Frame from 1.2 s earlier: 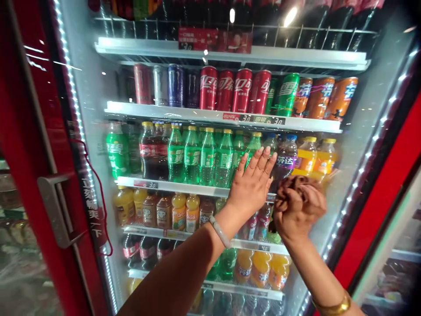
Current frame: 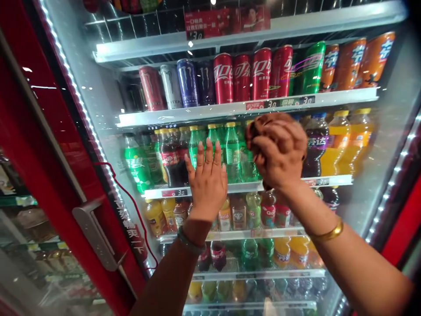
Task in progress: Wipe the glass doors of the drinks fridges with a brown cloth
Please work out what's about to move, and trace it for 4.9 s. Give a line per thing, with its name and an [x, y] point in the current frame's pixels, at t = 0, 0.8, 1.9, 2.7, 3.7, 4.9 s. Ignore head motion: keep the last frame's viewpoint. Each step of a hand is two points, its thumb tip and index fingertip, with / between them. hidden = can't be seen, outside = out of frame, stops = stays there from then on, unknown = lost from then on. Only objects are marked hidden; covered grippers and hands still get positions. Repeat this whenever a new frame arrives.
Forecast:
brown cloth: [275, 132] [211, 186] [143, 190] [184, 220] [225, 215] [337, 209]
left hand: [223, 168]/[221, 144] [168, 185]/[164, 161] [126, 201]/[121, 179] [159, 238]/[155, 221] [202, 237]/[195, 221] [290, 232]/[289, 212]
right hand: [255, 157]/[255, 147] [197, 194]/[194, 186] [129, 204]/[122, 197] [172, 235]/[166, 229] [213, 230]/[209, 227] [315, 222]/[320, 218]

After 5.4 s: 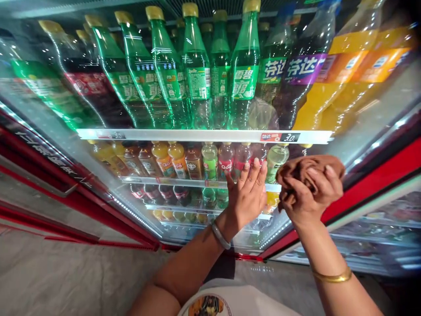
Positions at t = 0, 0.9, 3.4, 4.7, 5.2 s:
brown cloth: [309, 176] [284, 205] [228, 219] [200, 229] [158, 238]
left hand: [258, 188]/[263, 166] [261, 211]/[265, 194] [215, 223]/[214, 216] [176, 235]/[174, 225] [177, 248]/[165, 240]
right hand: [279, 184]/[283, 181] [266, 212]/[265, 209] [221, 225]/[217, 221] [196, 233]/[190, 228] [159, 257]/[156, 240]

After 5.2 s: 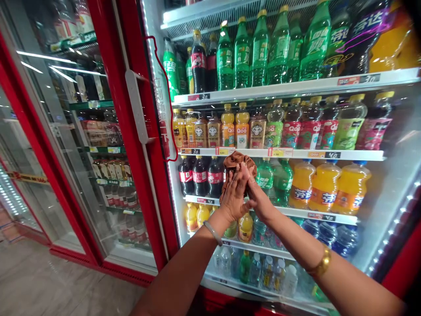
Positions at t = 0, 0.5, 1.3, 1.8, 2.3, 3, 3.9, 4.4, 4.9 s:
brown cloth: [239, 166] [229, 180] [217, 159] [215, 164] [194, 164] [210, 196] [231, 203] [243, 217] [246, 213]
left hand: [253, 194]/[246, 170] [236, 191]/[239, 180] [225, 168]/[220, 156] [221, 170]/[215, 159] [206, 171]/[201, 161] [216, 200]/[212, 190] [235, 205]/[230, 196] [247, 219]/[246, 212] [250, 214]/[242, 204]
right hand: [245, 182]/[240, 161] [243, 168]/[239, 152] [244, 171]/[242, 157] [244, 170]/[241, 154] [230, 179]/[225, 165] [229, 179]/[222, 165] [233, 178]/[223, 165] [258, 212]/[253, 200] [258, 220]/[257, 206]

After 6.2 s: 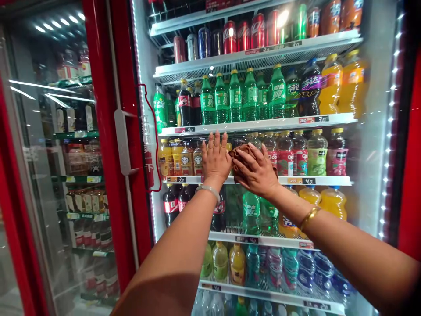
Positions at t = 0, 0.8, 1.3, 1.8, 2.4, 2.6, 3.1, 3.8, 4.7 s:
brown cloth: [245, 159] [249, 142] [252, 141] [254, 137] [251, 134] [246, 149] [262, 140] [293, 137] [312, 125]
left hand: [225, 153]/[225, 135] [225, 152]/[224, 135] [225, 153]/[224, 135] [226, 153]/[224, 135] [225, 153]/[225, 135] [224, 153]/[225, 135] [227, 152]/[227, 134] [272, 148]/[271, 128] [272, 150]/[269, 130]
right hand: [240, 174]/[234, 160] [236, 152]/[234, 144] [239, 149]/[238, 141] [243, 149]/[242, 139] [244, 146]/[241, 132] [239, 160]/[232, 153] [249, 149]/[247, 140] [285, 148]/[280, 140] [297, 132]/[297, 125]

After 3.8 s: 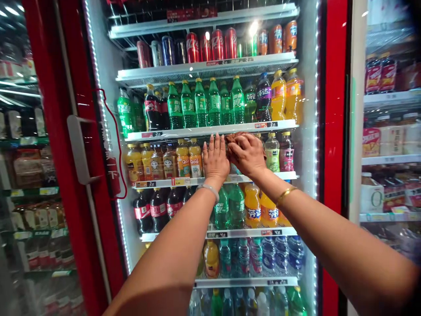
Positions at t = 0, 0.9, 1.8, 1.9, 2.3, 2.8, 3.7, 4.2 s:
brown cloth: [239, 144] [253, 133] [269, 139] [261, 135] [277, 141] [299, 160] [276, 207] [273, 222]
left hand: [226, 153]/[224, 136] [226, 154]/[223, 137] [232, 158]/[235, 141] [232, 157]/[234, 141] [238, 161]/[233, 144] [248, 177]/[250, 160] [259, 208]/[257, 192] [258, 220]/[259, 204]
right hand: [234, 153]/[230, 146] [243, 139]/[243, 133] [257, 149]/[257, 142] [253, 144]/[253, 137] [266, 146]/[266, 140] [290, 157]/[292, 149] [274, 213]/[269, 207] [269, 227]/[267, 219]

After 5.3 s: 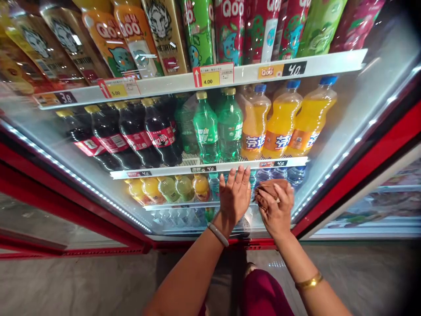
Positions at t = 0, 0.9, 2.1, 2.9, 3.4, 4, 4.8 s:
brown cloth: [271, 192] [234, 189] [187, 207] [151, 203] [137, 205] [164, 208] [163, 202]
left hand: [246, 184]/[249, 168] [219, 200]/[216, 189] [170, 205]/[162, 196] [141, 209]/[128, 198] [135, 213]/[127, 200] [169, 218]/[165, 204] [176, 208]/[159, 195]
right hand: [262, 199]/[261, 190] [227, 200]/[225, 195] [186, 214]/[178, 213] [148, 215]/[143, 212] [137, 217]/[128, 215] [168, 220]/[157, 217] [163, 226]/[159, 196]

